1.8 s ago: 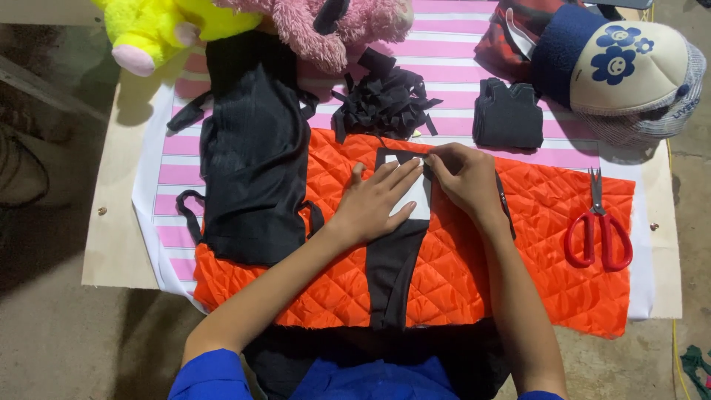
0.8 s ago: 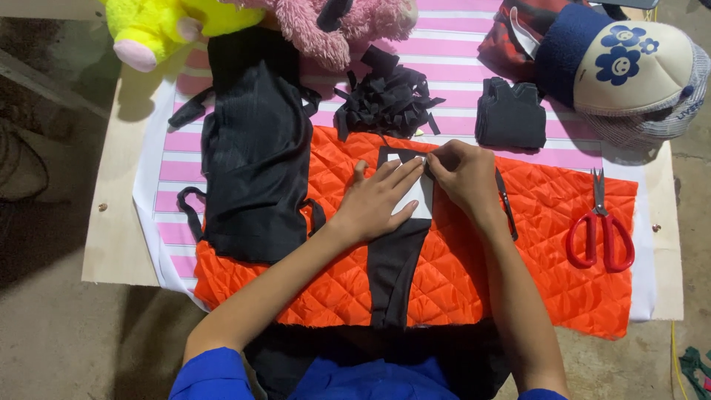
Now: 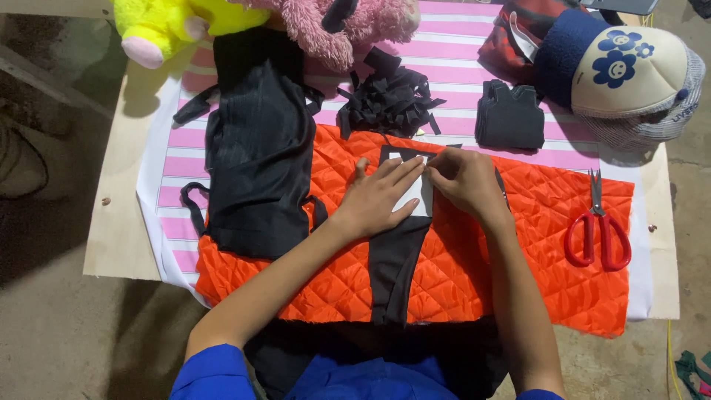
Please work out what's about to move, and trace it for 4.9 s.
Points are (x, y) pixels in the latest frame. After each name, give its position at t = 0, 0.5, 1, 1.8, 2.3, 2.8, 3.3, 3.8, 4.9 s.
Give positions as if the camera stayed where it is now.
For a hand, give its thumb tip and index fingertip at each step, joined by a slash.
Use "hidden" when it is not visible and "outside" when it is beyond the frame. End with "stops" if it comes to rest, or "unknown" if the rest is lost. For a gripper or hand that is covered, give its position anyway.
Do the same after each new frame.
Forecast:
small yellow tailor's chalk: (427, 166) (426, 166) (431, 174) (439, 188) hidden hidden hidden (382, 218) hidden
left hand: (416, 200)/(422, 166) (416, 199)/(421, 167) (413, 201)/(422, 167) (415, 203)/(421, 170) (409, 201)/(423, 174) (416, 209)/(425, 181) (414, 204)/(422, 178) (408, 198)/(421, 176) (400, 195)/(422, 174)
right hand: (433, 175)/(432, 166) (433, 175)/(428, 165) (434, 175)/(431, 173) (448, 196)/(443, 190) (441, 222)/(430, 217) (442, 219)/(434, 214) (442, 212)/(432, 203) (391, 224)/(385, 215) (387, 221)/(385, 217)

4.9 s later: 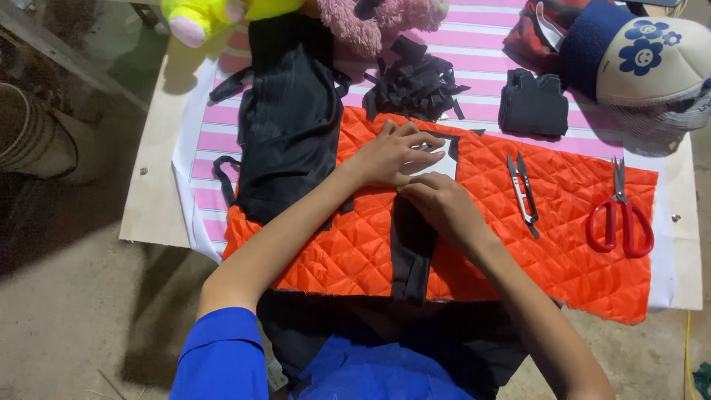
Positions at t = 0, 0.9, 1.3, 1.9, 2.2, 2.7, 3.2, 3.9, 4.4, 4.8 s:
left hand: (418, 178)/(441, 158) (428, 185)/(441, 161) (430, 186)/(441, 162) (421, 176)/(437, 155) (424, 176)/(432, 161) (426, 176)/(421, 174) (421, 177)/(416, 179) (422, 175)/(424, 166) (422, 173)/(419, 174) (418, 173)/(414, 180)
right hand: (408, 196)/(405, 193) (448, 204)/(443, 198) (465, 202)/(458, 196) (471, 172)/(471, 162) (451, 148)/(448, 142) (441, 141)/(430, 134) (443, 146)/(433, 144) (449, 136)/(443, 133) (440, 143)/(434, 135) (433, 139)/(430, 134)

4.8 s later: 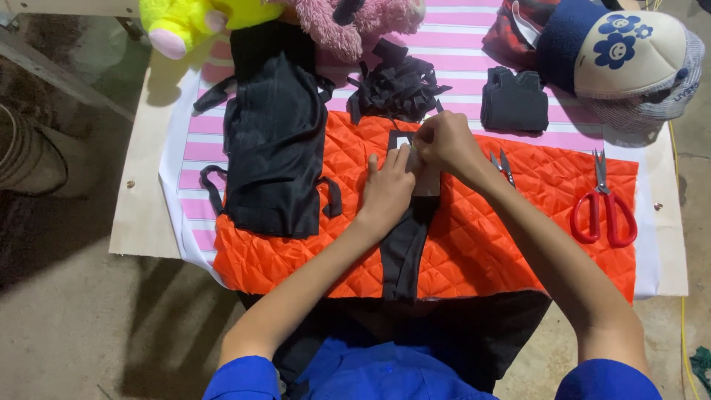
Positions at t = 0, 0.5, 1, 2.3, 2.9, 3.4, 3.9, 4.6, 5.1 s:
small yellow tailor's chalk: hidden hidden (411, 139) hidden hidden hidden (445, 162) hidden hidden
left hand: (406, 176)/(402, 184) (406, 178)/(404, 184) (413, 177)/(408, 182) (411, 182)/(416, 184) (412, 183)/(422, 171) (411, 184)/(415, 188) (413, 174)/(430, 154) (413, 189)/(411, 195) (411, 188)/(431, 161)
right hand: (419, 142)/(416, 137) (412, 126)/(409, 121) (418, 134)/(410, 128) (398, 154)/(386, 148) (406, 149)/(394, 151) (416, 135)/(406, 142) (445, 170)/(456, 161) (411, 143)/(398, 141) (408, 145)/(404, 150)

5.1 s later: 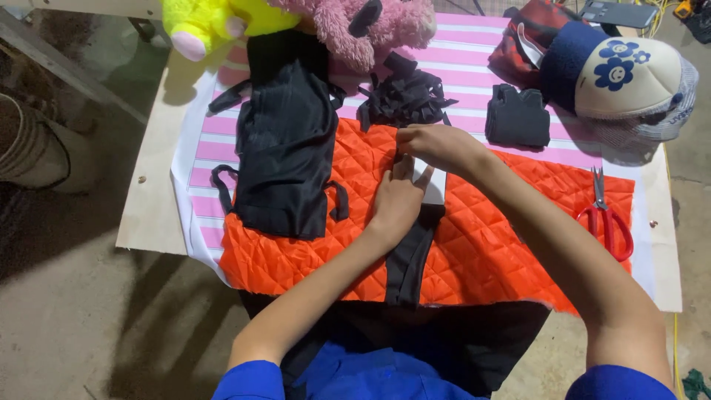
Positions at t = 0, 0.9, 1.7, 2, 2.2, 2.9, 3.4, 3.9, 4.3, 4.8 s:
white paper vest pattern: (430, 182) (430, 182) (430, 182) (432, 184) (434, 185) (441, 179) (428, 164) (429, 170) (428, 171) (425, 185)
narrow black fabric strip: (420, 223) (420, 223) (420, 223) (420, 223) (420, 223) (439, 224) (429, 220) (432, 227) stops
left hand: (414, 188)/(435, 163) (416, 189)/(433, 168) (430, 190)/(437, 171) (432, 200)/(436, 181) (434, 200)/(435, 179) (440, 219)/(435, 191) (429, 234)/(426, 206) (415, 182)/(417, 144) (418, 192)/(419, 147) (418, 169)/(414, 142)
right hand: (414, 147)/(410, 151) (458, 147)/(446, 137) (449, 147)/(441, 133) (452, 146)/(443, 135) (452, 147)/(442, 134) (450, 133)/(441, 116) (435, 194)/(432, 171) (437, 196)/(437, 175) (429, 201)/(429, 174) (428, 212)/(427, 194)

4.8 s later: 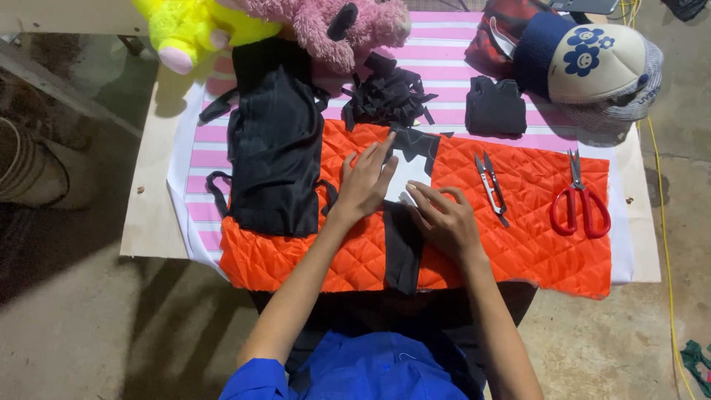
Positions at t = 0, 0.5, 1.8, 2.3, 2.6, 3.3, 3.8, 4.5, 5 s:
white paper vest pattern: (407, 177) (395, 195) (394, 184) (393, 183) (397, 178) (393, 169) (396, 175) (401, 180) (402, 184)
narrow black fabric strip: (404, 213) (404, 213) (389, 213) (392, 202) stops
small yellow tailor's chalk: hidden hidden (445, 126) (434, 153) (442, 155) (435, 159) (431, 163) (417, 167) hidden
left hand: (397, 162)/(395, 136) (399, 156)/(390, 143) (381, 146)/(377, 144) (385, 179)/(368, 161) (389, 176)/(381, 169) (377, 161)/(365, 158) (388, 165)/(378, 162) (402, 218)/(389, 158) (410, 236)/(393, 159)
right hand: (412, 204)/(409, 186) (399, 216)/(401, 193) (428, 149)/(450, 116) (415, 182)/(435, 150) (420, 177)/(446, 149) (419, 195)/(439, 154) (419, 192)/(432, 154) (404, 196)/(415, 164) (405, 210)/(407, 174)

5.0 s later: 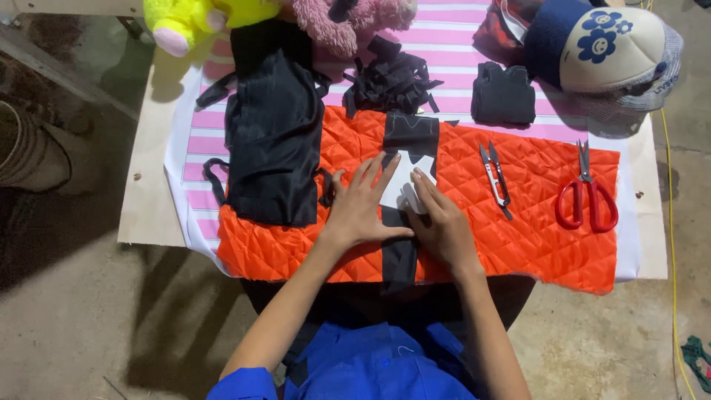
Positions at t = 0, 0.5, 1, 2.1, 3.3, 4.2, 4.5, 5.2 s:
white paper vest pattern: (407, 182) (404, 187) (405, 191) (403, 192) (411, 197) stops
small yellow tailor's chalk: hidden hidden hidden hidden (421, 168) (433, 167) (435, 182) hidden
left hand: (414, 236)/(398, 156) (399, 236)/(396, 155) (404, 236)/(392, 156) (402, 237)/(396, 162) (405, 193)/(403, 175) (396, 199)/(420, 173) (403, 200)/(422, 175) (412, 208)/(417, 177)
right hand: (409, 209)/(412, 173) (403, 215)/(399, 176) (402, 222)/(402, 183) (404, 221)/(400, 189) (417, 208)/(420, 165) (439, 174)/(438, 156) (437, 185)/(437, 172) (439, 242)/(429, 235)

